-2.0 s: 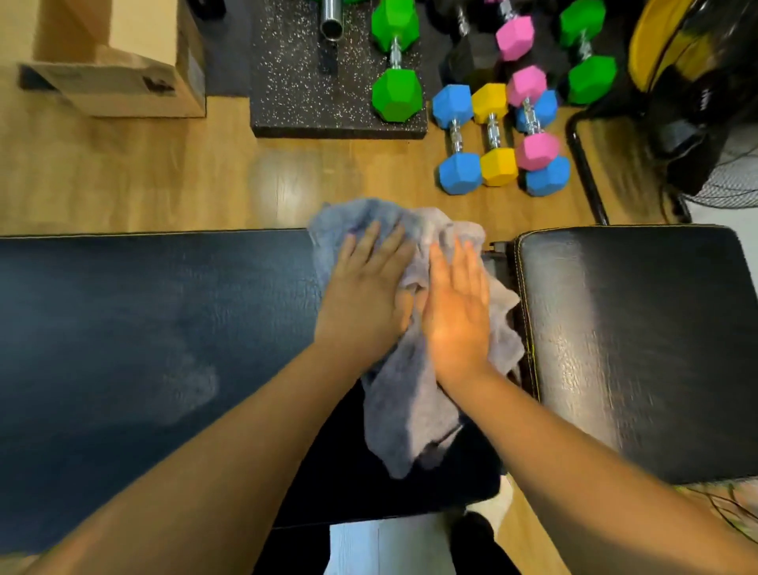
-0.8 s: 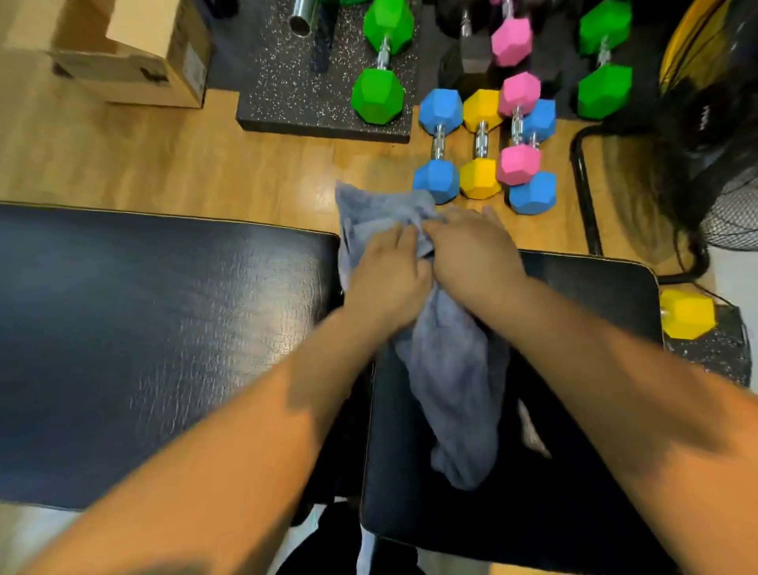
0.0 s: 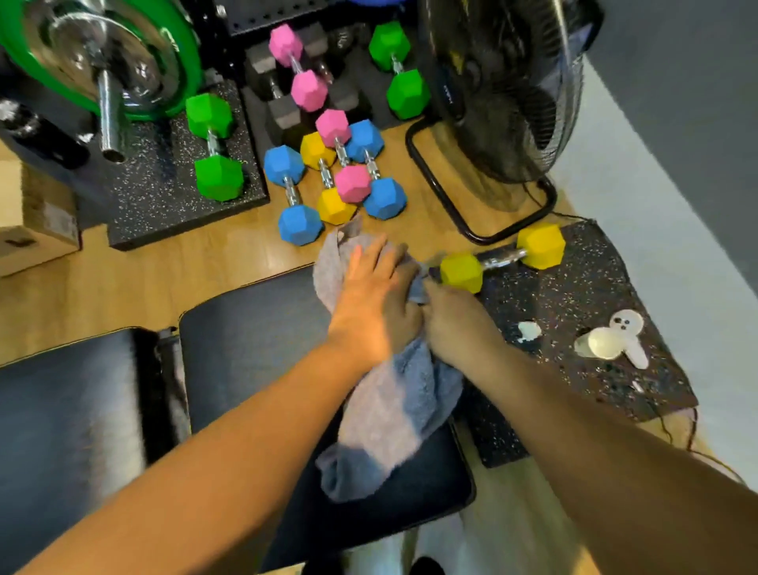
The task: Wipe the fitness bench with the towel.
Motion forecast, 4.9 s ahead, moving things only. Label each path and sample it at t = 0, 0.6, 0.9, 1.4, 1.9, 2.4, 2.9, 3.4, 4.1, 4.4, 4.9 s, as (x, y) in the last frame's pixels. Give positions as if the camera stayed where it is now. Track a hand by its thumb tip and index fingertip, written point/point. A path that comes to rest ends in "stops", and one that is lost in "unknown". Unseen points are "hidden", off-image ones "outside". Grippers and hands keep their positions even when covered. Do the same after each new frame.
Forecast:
blue-gray towel: (388, 362) (402, 418) (411, 454) (234, 535) (280, 493) (266, 379) (283, 329) (404, 343) (345, 457) (250, 514) (264, 490)
left hand: (412, 298)/(410, 275) (438, 441)/(437, 366) (437, 530)/(439, 446) outside/(212, 509) (285, 521)/(262, 461) (228, 313)/(204, 293) (210, 246)/(209, 255) (381, 235)/(370, 242) (358, 546)/(357, 489) (270, 561)/(229, 500) (237, 501)/(181, 445)
right hand: (424, 300)/(420, 286) (454, 427)/(450, 383) (463, 508)/(480, 450) outside/(228, 520) (308, 531)/(313, 469) (226, 315)/(235, 287) (226, 242)/(231, 237) (392, 242)/(396, 254) (407, 542)/(404, 488) outside/(255, 501) (213, 465)/(196, 429)

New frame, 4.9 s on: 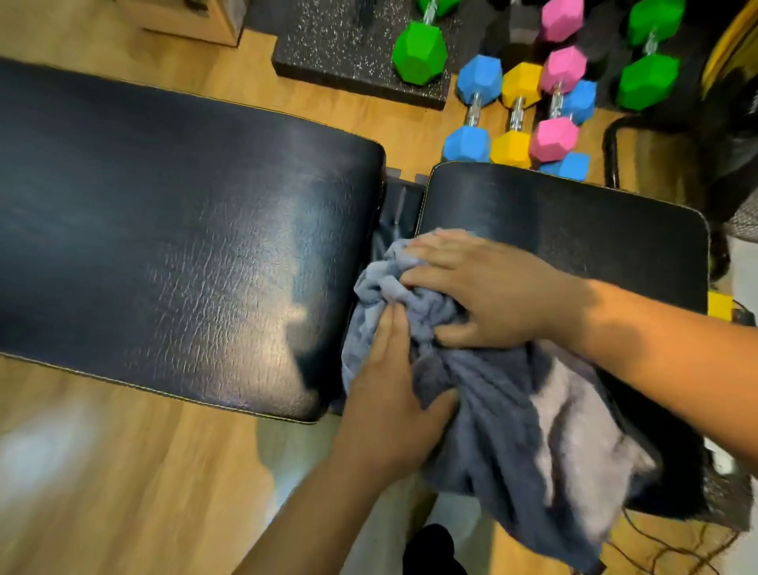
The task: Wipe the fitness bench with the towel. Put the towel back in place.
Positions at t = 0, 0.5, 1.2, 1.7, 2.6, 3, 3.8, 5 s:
blue-gray towel: (491, 385) (522, 233) (668, 353) (582, 420) (472, 299) (532, 226) (627, 364) (613, 372)
left hand: (459, 380)/(408, 292) (491, 182)/(460, 157) (690, 400)/(726, 314) (567, 509)/(610, 457) (450, 290)/(386, 239) (522, 193)/(457, 146) (664, 393)/(664, 289) (475, 289)/(484, 298)
right hand: (435, 330)/(409, 285) (484, 146)/(514, 166) (689, 360)/(689, 361) (650, 518)/(667, 453) (407, 251)/(406, 218) (499, 137)/(507, 164) (698, 357)/(671, 312) (498, 442)/(559, 319)

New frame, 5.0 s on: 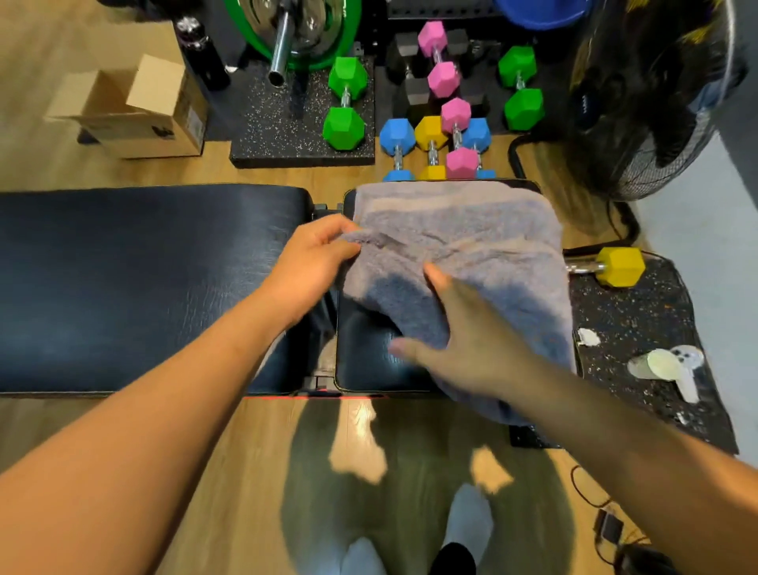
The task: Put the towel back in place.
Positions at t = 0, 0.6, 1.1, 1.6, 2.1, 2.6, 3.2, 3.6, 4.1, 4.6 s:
blue-gray towel: (459, 279) (447, 259) (446, 228) (419, 317) (381, 258) (433, 240) (494, 296) (527, 347) (569, 379) outside
left hand: (360, 249)/(364, 251) (309, 271)/(318, 280) (443, 254)/(408, 209) (458, 380)/(413, 364) (407, 266)/(346, 252) (454, 266)/(414, 225) (522, 321)/(505, 260) (482, 388)/(496, 347) (585, 413)/(583, 385) outside
right hand: (391, 337)/(422, 257) (570, 301)/(559, 284) (486, 238)/(504, 204) (442, 287)/(399, 263) (347, 212)/(337, 214) (418, 221)/(418, 188) (534, 281)/(572, 249) (499, 419)/(540, 355) (571, 438)/(592, 378) outside

